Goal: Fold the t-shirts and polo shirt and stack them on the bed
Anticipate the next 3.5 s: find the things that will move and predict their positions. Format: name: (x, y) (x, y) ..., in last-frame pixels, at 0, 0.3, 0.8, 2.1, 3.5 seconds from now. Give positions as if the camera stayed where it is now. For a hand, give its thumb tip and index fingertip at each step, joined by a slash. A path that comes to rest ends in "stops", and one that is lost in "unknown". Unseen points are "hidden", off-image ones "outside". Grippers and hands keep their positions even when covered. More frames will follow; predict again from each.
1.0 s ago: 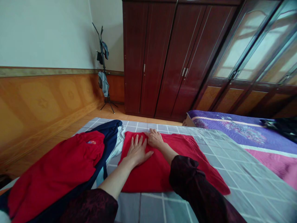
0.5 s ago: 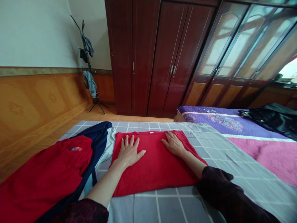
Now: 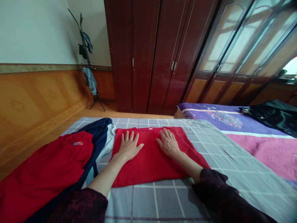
plain red t-shirt: (153, 156) (153, 156) (153, 156) (155, 155) (135, 152)
left hand: (143, 144)/(138, 134) (148, 147)/(146, 138) (151, 150)/(146, 138) (126, 150)/(123, 138) (118, 142)/(117, 139)
right hand: (157, 141)/(160, 133) (139, 172)/(140, 153) (185, 169)/(189, 155) (187, 145)/(193, 149) (117, 167)/(113, 159)

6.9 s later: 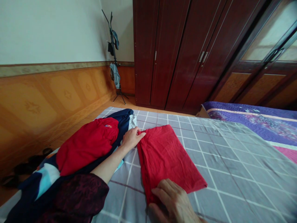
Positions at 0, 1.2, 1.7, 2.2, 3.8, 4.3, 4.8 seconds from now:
plain red t-shirt: (166, 160) (168, 160) (170, 159) (166, 161) (160, 151) (160, 146) (159, 148)
left hand: (143, 133)/(141, 134) (150, 163)/(147, 163) (170, 177)/(171, 155) (173, 201)/(173, 160) unknown

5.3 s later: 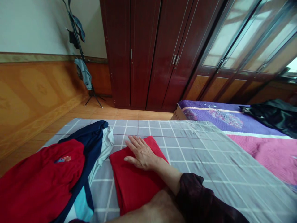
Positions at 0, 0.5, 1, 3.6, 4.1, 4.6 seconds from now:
plain red t-shirt: (139, 175) (158, 184) (167, 184) (241, 176) hidden hidden
left hand: outside/(203, 217) (170, 169)/(174, 168) (137, 143)/(132, 137) (149, 149)/(144, 151) (148, 149)/(144, 150) (146, 147)/(143, 149)
right hand: (125, 158)/(127, 140) (168, 168)/(164, 152) (167, 185)/(169, 163) (253, 174)/(263, 184) unknown

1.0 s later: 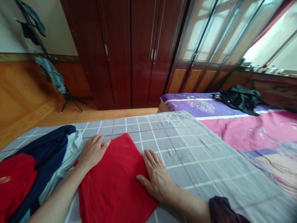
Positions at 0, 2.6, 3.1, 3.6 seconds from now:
plain red t-shirt: (116, 180) (201, 154) hidden hidden
left hand: (110, 142)/(106, 137) (118, 147)/(117, 149) stops
right hand: (138, 179)/(141, 156) (216, 150)/(224, 156) unknown

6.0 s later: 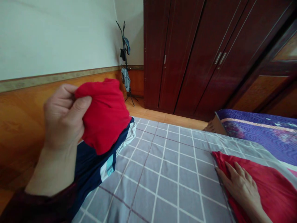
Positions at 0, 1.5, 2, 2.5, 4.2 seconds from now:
red t-shirt with printed graphic: (104, 115) (172, 166) (172, 152) (168, 158) (164, 176)
left hand: (94, 104)/(90, 101) (165, 170)/(166, 166) (143, 134)/(143, 132) (146, 149)/(151, 154) (136, 142)/(136, 139)
right hand: (219, 171)/(227, 163) (209, 165)/(209, 170) (229, 165)/(225, 163) (205, 169)/(212, 154) (217, 145)/(217, 142)

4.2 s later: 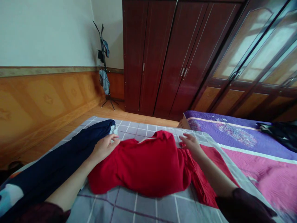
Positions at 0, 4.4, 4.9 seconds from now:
red t-shirt with printed graphic: (144, 166) (141, 172) (133, 177)
left hand: (118, 141)/(118, 138) outside (107, 171)/(110, 171)

